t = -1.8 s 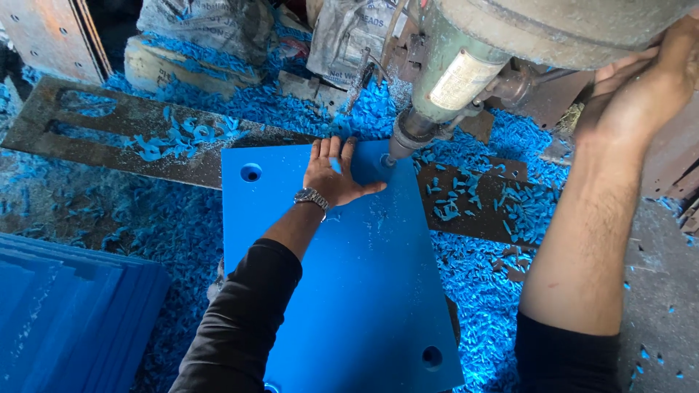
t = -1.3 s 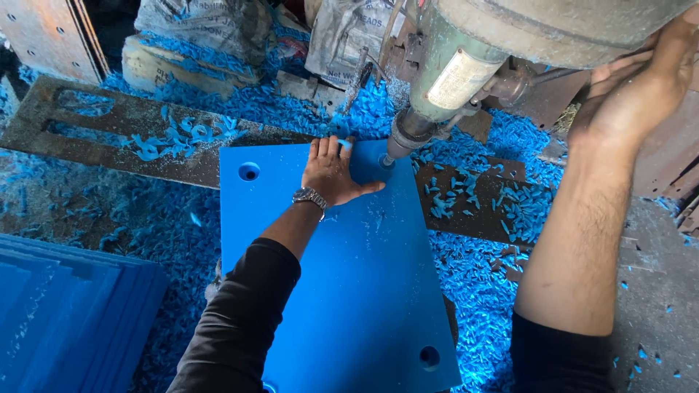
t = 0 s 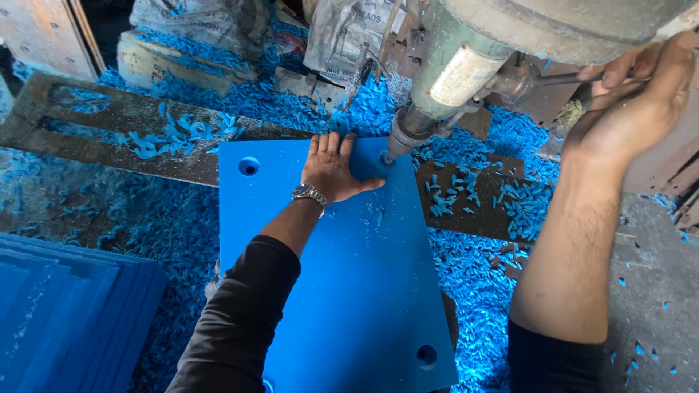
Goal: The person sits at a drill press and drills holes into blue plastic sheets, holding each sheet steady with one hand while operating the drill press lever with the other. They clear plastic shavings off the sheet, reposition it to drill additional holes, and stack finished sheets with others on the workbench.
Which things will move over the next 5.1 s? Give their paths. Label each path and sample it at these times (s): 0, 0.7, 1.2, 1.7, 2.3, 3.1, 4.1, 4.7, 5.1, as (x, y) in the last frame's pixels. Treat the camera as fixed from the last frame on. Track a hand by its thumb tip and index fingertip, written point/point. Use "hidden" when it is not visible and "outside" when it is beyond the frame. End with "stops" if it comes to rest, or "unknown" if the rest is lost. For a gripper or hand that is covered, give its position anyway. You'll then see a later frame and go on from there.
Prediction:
drill press feed lever: (561, 79) (560, 79) (561, 80) (561, 82) (563, 90) (558, 92) (557, 97) (553, 101) (550, 101)
right hand: (693, 49)/(647, 66) (687, 65)/(641, 81) (683, 73)/(639, 89) (682, 80)/(638, 95) (684, 96)/(638, 109) (672, 101)/(627, 114) (667, 109)/(618, 125) (650, 130)/(609, 148) (655, 123)/(607, 145)

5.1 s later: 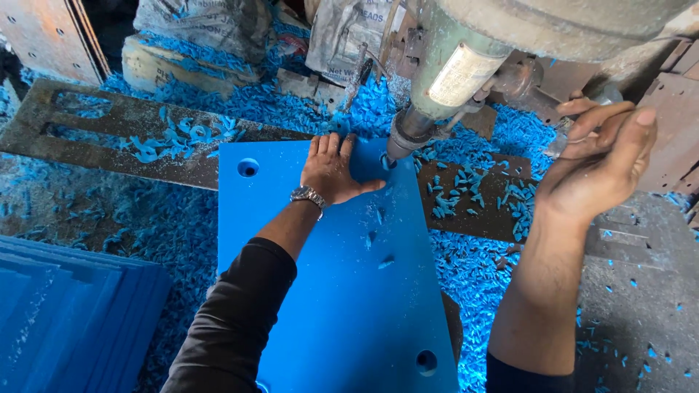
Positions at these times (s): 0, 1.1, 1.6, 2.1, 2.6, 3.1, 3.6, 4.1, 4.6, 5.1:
blue plastic sheet with corner holes: (329, 265) (328, 265) (329, 268) (327, 265) (330, 264) (330, 263) (336, 266) (331, 309) (330, 335) (328, 335)
drill press feed lever: (550, 102) (546, 101) (543, 108) (540, 105) (538, 107) (539, 103) (502, 141) stops
left hand: (383, 185)/(348, 135) (384, 185)/(350, 135) (383, 185)/(350, 135) (383, 184)/(348, 134) (384, 183)/(349, 136) (384, 184)/(350, 135) (387, 187)/(354, 136) (388, 228)/(356, 173) (387, 248)/(357, 191) (381, 240)/(358, 193)
right hand: (657, 123)/(609, 145) (652, 132)/(609, 151) (641, 143)/(598, 165) (634, 146)/(592, 166) (624, 144)/(594, 163) (623, 147)/(596, 167) (558, 52)/(537, 67) (419, 213)/(425, 202) (397, 207)/(401, 204) (323, 332)/(337, 339)

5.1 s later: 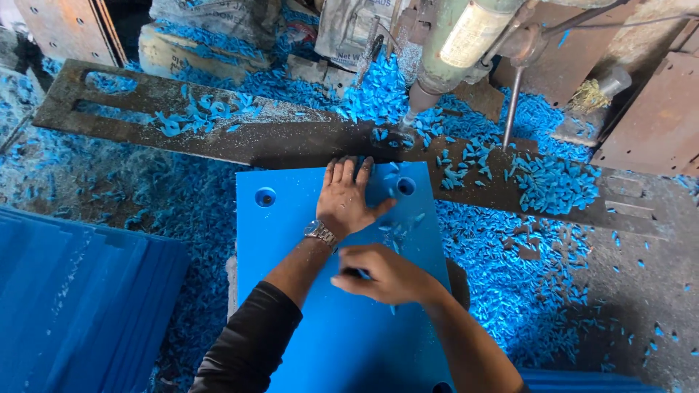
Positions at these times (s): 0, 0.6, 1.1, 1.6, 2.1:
left hand: (392, 204)/(369, 159) (468, 335)/(468, 321) (306, 312)/(300, 292) (289, 321)/(281, 300) (281, 328)/(269, 302)
right hand: (339, 276)/(352, 284) (432, 223)/(434, 220) (398, 175)/(404, 180) (390, 218)/(389, 213) (399, 166)/(406, 175)

